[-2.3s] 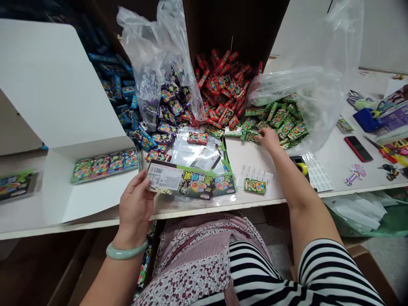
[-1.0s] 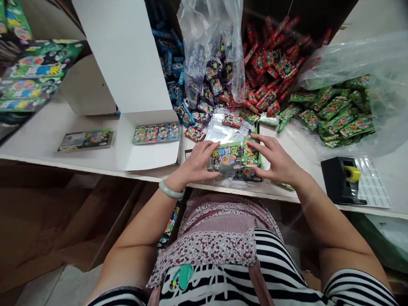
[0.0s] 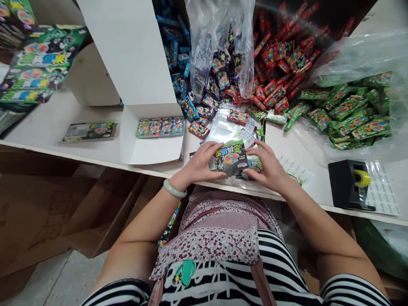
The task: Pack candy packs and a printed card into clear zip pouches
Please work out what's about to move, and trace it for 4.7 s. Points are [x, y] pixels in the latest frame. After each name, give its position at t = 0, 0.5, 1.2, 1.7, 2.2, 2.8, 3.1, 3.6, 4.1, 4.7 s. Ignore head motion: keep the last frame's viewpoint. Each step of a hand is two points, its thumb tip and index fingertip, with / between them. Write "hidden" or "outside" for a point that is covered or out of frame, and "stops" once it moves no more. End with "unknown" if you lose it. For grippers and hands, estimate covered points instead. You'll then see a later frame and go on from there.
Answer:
clear pouch with printed card: [228, 158] [221, 155] [225, 156] [230, 157] [232, 163] [233, 164] [233, 161] [236, 160] [223, 158] [209, 154]
red candy pack: [238, 116] [235, 115] [271, 144] [257, 156] [257, 161] [259, 160] [259, 158] [255, 156] hidden hidden
left hand: [226, 175]/[227, 144] [221, 173]/[216, 140] [223, 173]/[219, 142] [226, 172]/[226, 143] [225, 179]/[228, 150] [226, 181]/[231, 152] [227, 179]/[231, 150] [230, 178]/[231, 147] [223, 182]/[216, 143] [212, 180]/[201, 140]
right hand: [244, 171]/[241, 155] [234, 119]/[240, 114] [271, 137]/[275, 128] [265, 168]/[254, 145] [266, 170]/[249, 151] [266, 171]/[251, 151] [266, 169]/[252, 147] [255, 171]/[251, 146] [229, 122]/[229, 121] [209, 109]/[209, 108]

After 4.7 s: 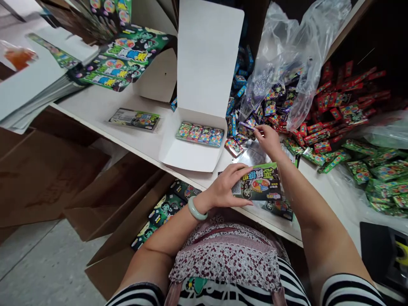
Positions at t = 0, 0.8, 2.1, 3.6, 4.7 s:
clear pouch with printed card: [258, 183] [271, 188] [252, 186] [265, 190] [270, 196]
purple candy pack: [249, 127] [303, 188] hidden hidden hidden
blue candy pack: hidden hidden [234, 121] [319, 188] [308, 199]
left hand: [253, 209]/[256, 167] [263, 205]/[270, 176] [250, 215]/[244, 169] [257, 210]/[262, 177] [259, 214]/[270, 183]
right hand: [254, 132]/[253, 130] [306, 201]/[315, 175] [231, 127]/[237, 118] [312, 204]/[323, 180] [307, 214]/[303, 187]

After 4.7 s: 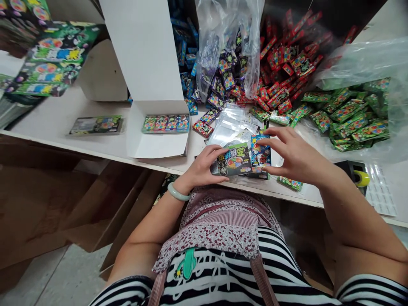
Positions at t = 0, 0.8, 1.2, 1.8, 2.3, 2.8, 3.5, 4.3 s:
clear pouch with printed card: [233, 161] [240, 157] [242, 174] [237, 184] [235, 184] [232, 186] [237, 186] [243, 181]
left hand: [228, 180]/[229, 149] [238, 179]/[231, 143] [237, 161]/[231, 144] [231, 161]/[229, 160] [235, 158]/[231, 159] [235, 158]/[228, 161] [236, 164]/[234, 162] [233, 159]/[230, 157]
right hand: [263, 165]/[253, 142] [253, 168]/[254, 143] [255, 154]/[259, 138] [254, 162]/[253, 163] [247, 161]/[251, 158] [245, 159]/[250, 160] [249, 166]/[251, 165] [306, 169]/[304, 169]

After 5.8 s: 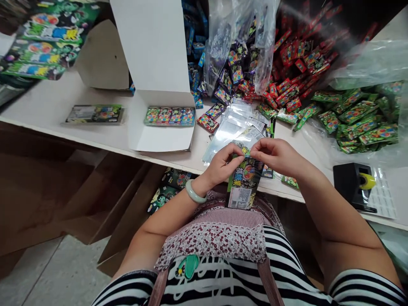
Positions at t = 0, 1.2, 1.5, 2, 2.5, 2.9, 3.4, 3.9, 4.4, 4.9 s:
clear pouch with printed card: [245, 180] [168, 102] [168, 113] stops
clear pouch with printed card: hidden [239, 149] [237, 148] [241, 147] [245, 146] [248, 143] [233, 145] [238, 156] [248, 177] [250, 176]
left hand: [244, 157]/[242, 159] [150, 112]/[153, 100] [170, 124]/[176, 114] [230, 155]/[229, 135] [232, 141]/[237, 132] [236, 145]/[243, 132] [225, 134]/[222, 127] [228, 153]/[226, 141] [244, 165]/[243, 144] [247, 151]/[243, 145]
right hand: [248, 154]/[253, 158] [256, 152]/[257, 152] [246, 158]/[248, 159] [253, 140]/[256, 131] [260, 128]/[263, 129] [256, 137]/[250, 138] [236, 154]/[236, 149] [242, 162]/[249, 160] [259, 161]/[261, 150] [263, 154]/[263, 147]

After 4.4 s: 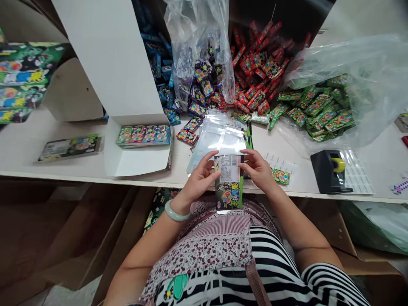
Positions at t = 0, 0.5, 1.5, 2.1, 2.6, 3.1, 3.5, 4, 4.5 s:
left hand: [222, 171]/[219, 152] [223, 157]/[220, 153] [225, 160]/[222, 164] [222, 168]/[221, 162] [220, 166]/[219, 164] [224, 164]/[221, 163] [224, 164]/[221, 162] stops
right hand: [237, 165]/[238, 154] [239, 158]/[239, 151] [235, 161]/[238, 164] [236, 167]/[237, 164] [279, 151]/[277, 148] [283, 158]/[282, 159] [285, 159]/[286, 160] [252, 159]/[255, 159] [229, 158]/[230, 159]

